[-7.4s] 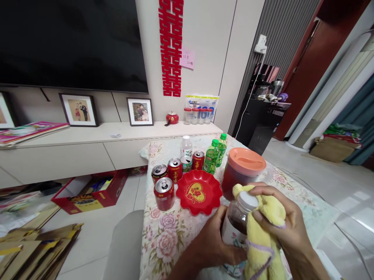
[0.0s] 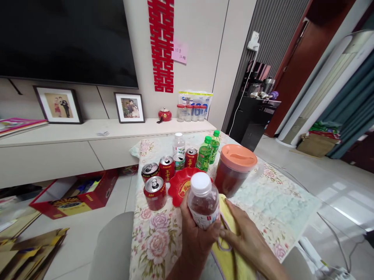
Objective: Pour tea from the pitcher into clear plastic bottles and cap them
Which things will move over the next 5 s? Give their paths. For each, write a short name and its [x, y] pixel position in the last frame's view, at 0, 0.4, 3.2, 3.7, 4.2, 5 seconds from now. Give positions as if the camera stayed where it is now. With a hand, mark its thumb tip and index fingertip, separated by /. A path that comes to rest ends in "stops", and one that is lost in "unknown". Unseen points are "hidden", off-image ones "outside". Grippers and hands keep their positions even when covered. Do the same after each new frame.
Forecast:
clear plastic bottle with white cap: [203, 204] [231, 223] [252, 145] stops
yellow cloth: [228, 241] [221, 223] stops
clear plastic bottle: [179, 146] [179, 146] [179, 146] [179, 143] [184, 121] [191, 178]
white bottle cap: [178, 135] [178, 135] [178, 135] [179, 134] [179, 101] [192, 163]
left hand: [214, 215]/[190, 191] [236, 235]/[212, 205] [181, 142]/[172, 130] [184, 136]/[180, 134] [191, 125]/[183, 111] [200, 179]/[188, 166]
right hand: [223, 224]/[224, 201] [225, 241]/[232, 197] [249, 172]/[250, 170] [249, 173]/[250, 171] [251, 174]/[250, 171] [253, 171]/[254, 170]

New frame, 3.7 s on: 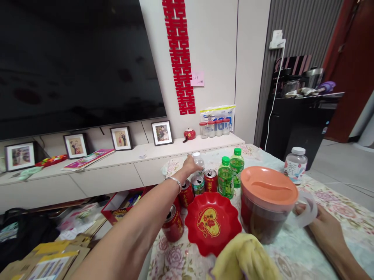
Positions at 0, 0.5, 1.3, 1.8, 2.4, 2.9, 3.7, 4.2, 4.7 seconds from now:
clear plastic bottle: [198, 164] [193, 145] [209, 207] stops
white bottle cap: [196, 155] [184, 127] [207, 190] [209, 189] [206, 190] [204, 190] [204, 190] [243, 238] [295, 277]
left hand: [202, 156]/[198, 154] [199, 148]/[191, 135] [217, 210]/[204, 193] [218, 212]/[204, 192] [220, 212]/[205, 193] [220, 212]/[207, 197] [221, 212]/[208, 198] [219, 213]/[206, 196] [218, 212]/[204, 194]

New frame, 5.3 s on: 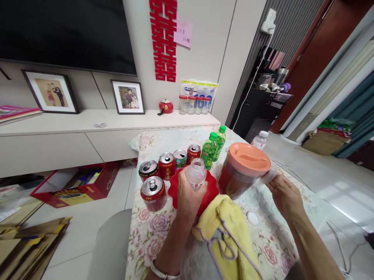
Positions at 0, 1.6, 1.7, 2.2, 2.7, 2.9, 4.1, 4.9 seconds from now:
pitcher with orange lid: [243, 170] [237, 168] stops
right hand: [275, 174]/[269, 174] [258, 147]/[270, 159] [256, 146]/[268, 159] [253, 143]/[263, 156] [255, 141]/[262, 149] [254, 140]/[261, 147] [252, 139]/[264, 150] [252, 138]/[265, 150]

